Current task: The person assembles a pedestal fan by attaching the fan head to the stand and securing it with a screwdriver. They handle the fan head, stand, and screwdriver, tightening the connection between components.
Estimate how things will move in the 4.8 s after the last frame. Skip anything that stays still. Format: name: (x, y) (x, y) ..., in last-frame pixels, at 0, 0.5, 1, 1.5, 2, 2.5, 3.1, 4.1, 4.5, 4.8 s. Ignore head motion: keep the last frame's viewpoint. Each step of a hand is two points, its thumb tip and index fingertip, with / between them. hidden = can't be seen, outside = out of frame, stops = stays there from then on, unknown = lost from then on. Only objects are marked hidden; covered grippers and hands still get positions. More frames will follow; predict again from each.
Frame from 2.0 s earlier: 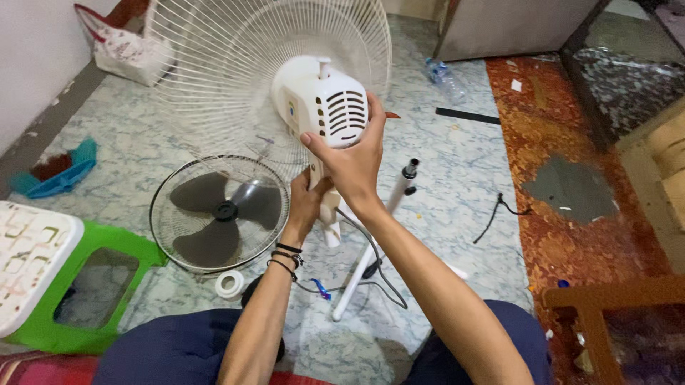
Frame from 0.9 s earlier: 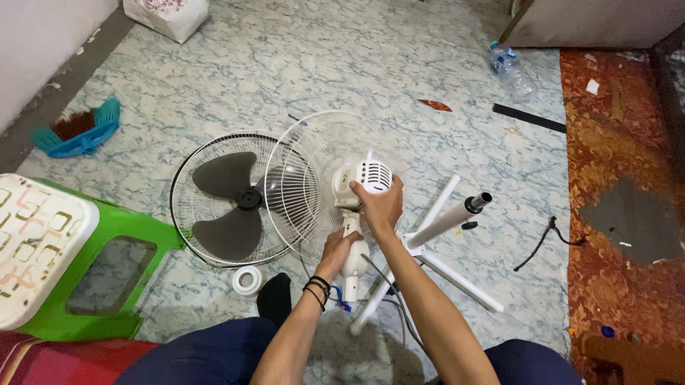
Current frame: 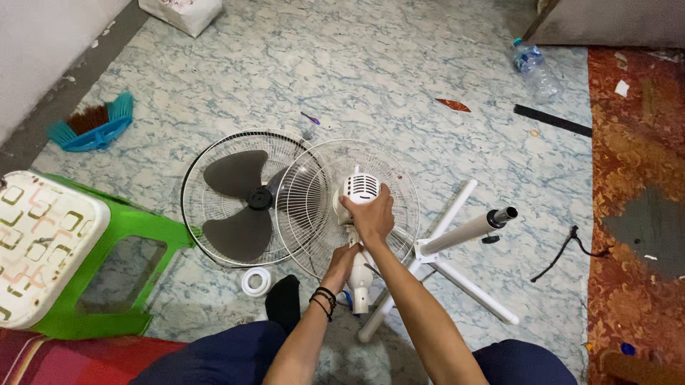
left hand: (359, 246)/(363, 254) (360, 243)/(365, 254) (360, 239)/(365, 252) (360, 240)/(366, 250) (356, 235)/(330, 228) (498, 244)/(497, 213) (506, 232)/(506, 213) (510, 233)/(502, 214) stops
right hand: (341, 200)/(384, 185) (339, 196)/(379, 181) (340, 196)/(380, 180) (356, 209)/(385, 195) (418, 235)/(420, 239) (515, 240)/(531, 237) (504, 228)/(513, 221) (521, 227)/(534, 216) (488, 253)/(500, 251) (492, 251)/(503, 246)

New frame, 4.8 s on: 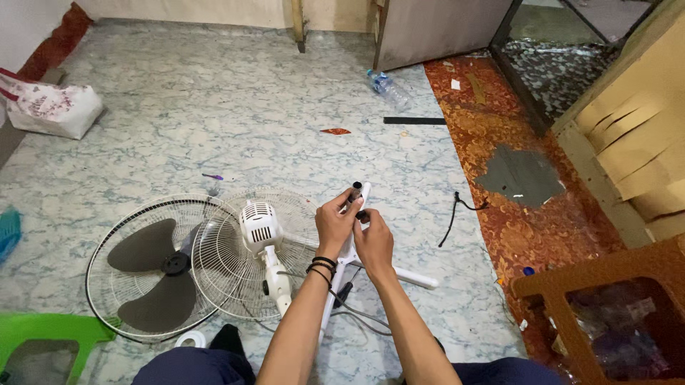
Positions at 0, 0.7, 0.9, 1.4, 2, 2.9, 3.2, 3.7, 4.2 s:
left hand: (360, 199)/(351, 189) (359, 198)/(349, 188) (358, 199)/(351, 189) (357, 199)/(348, 189) (358, 199)/(350, 186) (359, 200)/(351, 189) (359, 200)/(350, 189) (360, 202)/(350, 189) (325, 220)/(316, 197)
right hand: (355, 219)/(363, 213) (355, 216)/(362, 222) (358, 210)/(356, 225) (362, 206)/(359, 221) (351, 215)/(362, 218) (360, 209)/(356, 229) (363, 207)/(363, 228) (366, 207)/(361, 227) (370, 222)/(354, 237)

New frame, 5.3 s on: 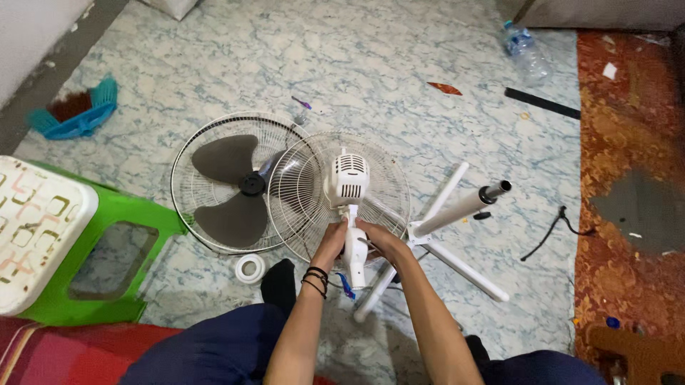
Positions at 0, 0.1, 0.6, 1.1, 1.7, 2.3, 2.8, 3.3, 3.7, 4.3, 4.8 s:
white fan head with rear grille: (348, 180) (349, 179) (351, 176) (353, 175) (364, 173) (374, 153) (420, 122) (554, 155) outside outside outside
left hand: (345, 218)/(355, 232) (343, 217)/(354, 231) (342, 215)/(353, 224) (344, 216)/(355, 220) (349, 213)/(360, 220) (352, 198)/(365, 203) (380, 213)/(377, 190) (464, 298)/(464, 242) (595, 352)/(637, 286) outside (628, 210)/(637, 161)
right hand: (358, 219)/(352, 231) (355, 215)/(347, 231) (351, 206)/(341, 221) (349, 207)/(342, 223) (355, 206)/(351, 213) (367, 187)/(360, 191) (399, 194)/(384, 199) (474, 238)/(454, 230) (605, 278)/(569, 245) outside (684, 182)/outside

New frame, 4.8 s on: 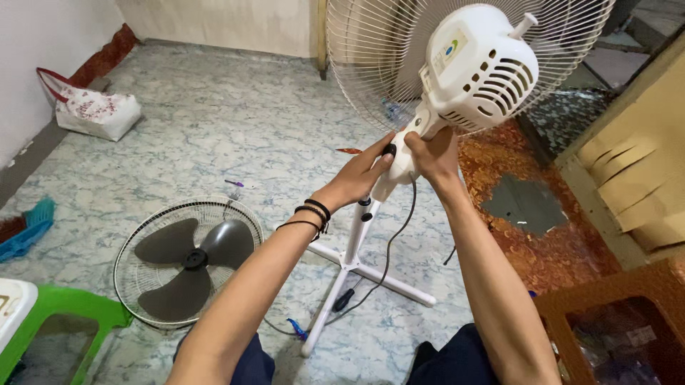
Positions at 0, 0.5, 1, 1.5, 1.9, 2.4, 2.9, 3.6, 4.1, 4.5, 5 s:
white fan head with rear grille: (476, 66) (446, 83) (426, 85) (413, 90) (410, 92) (415, 101) (404, 98) (405, 102) (403, 104) stops
left hand: (391, 157)/(392, 134) (377, 151)/(377, 130) (368, 155)/(370, 132) (363, 158)/(365, 135) (362, 162)/(365, 137) (362, 166)/(362, 139) stops
right hand: (409, 136)/(410, 130) (393, 130)/(392, 123) (380, 134)/(382, 126) (374, 139)/(375, 130) (373, 143)/(374, 131) (373, 146)/(373, 132) (369, 147)/(372, 133) (368, 148)/(373, 133) (367, 149)/(370, 135) stops

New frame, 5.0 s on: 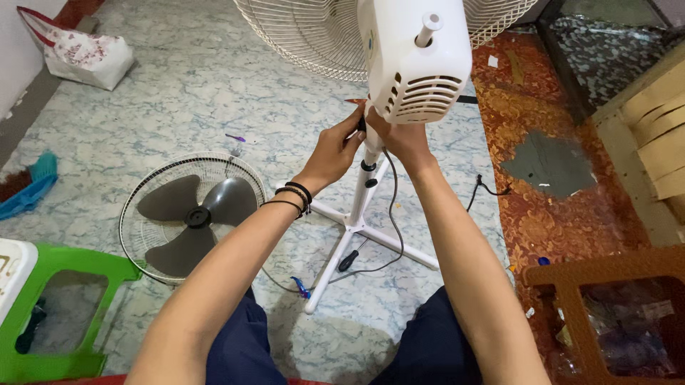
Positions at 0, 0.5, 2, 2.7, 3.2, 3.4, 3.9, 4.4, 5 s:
white fan head with rear grille: (414, 59) (418, 56) (411, 51) (411, 54) (410, 56) (407, 51) (399, 29) (386, 20) (382, 13)
white fan stand with cross base: (358, 207) (358, 207) (358, 207) (358, 207) (358, 207) (358, 207) (359, 196) (355, 188) (355, 185)
left hand: (362, 134)/(363, 98) (362, 135)/(364, 100) (366, 99)/(378, 94) (363, 104)/(376, 94) (364, 101)/(377, 94) (364, 94)/(378, 88) (356, 76)/(371, 74) (349, 62)/(365, 66) (352, 110)/(368, 104)
right hand: (368, 109)/(373, 96) (371, 108)/(376, 91) (380, 114)/(378, 102) (381, 120)/(381, 108) (382, 119)/(383, 104) (379, 112)/(380, 99) (374, 85)/(371, 78) (368, 67)/(363, 63) (368, 43)/(363, 55)

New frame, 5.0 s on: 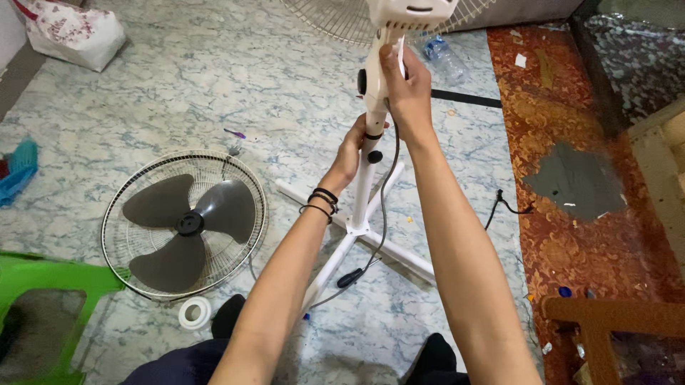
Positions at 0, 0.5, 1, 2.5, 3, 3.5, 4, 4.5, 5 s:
white fan head with rear grille: (407, 15) (394, 17) (404, 20) (436, 57) (430, 54) (434, 54) (437, 47) stops
white fan stand with cross base: (362, 198) (362, 197) (363, 201) (361, 221) (361, 221) (358, 223) (358, 213) stops
green stool with white seat: (37, 305) (37, 305) (37, 305) (37, 305) (37, 305) (37, 305) (37, 305) (37, 305) outside
left hand: (363, 124)/(382, 116) (367, 122)/(380, 112) (368, 128)/(383, 122) (370, 175)/(379, 162) (370, 180)/(376, 164) (366, 184)/(364, 165) (308, 204)/(300, 184) (181, 216)/(174, 203) outside
right hand: (386, 52)/(379, 63) (385, 43)/(376, 54) (387, 51)/(380, 65) (388, 128)/(386, 123) (383, 131)/(383, 126) (393, 134)/(390, 124) (362, 207)/(395, 196) (185, 261)/(181, 240) (105, 283)/(106, 263)

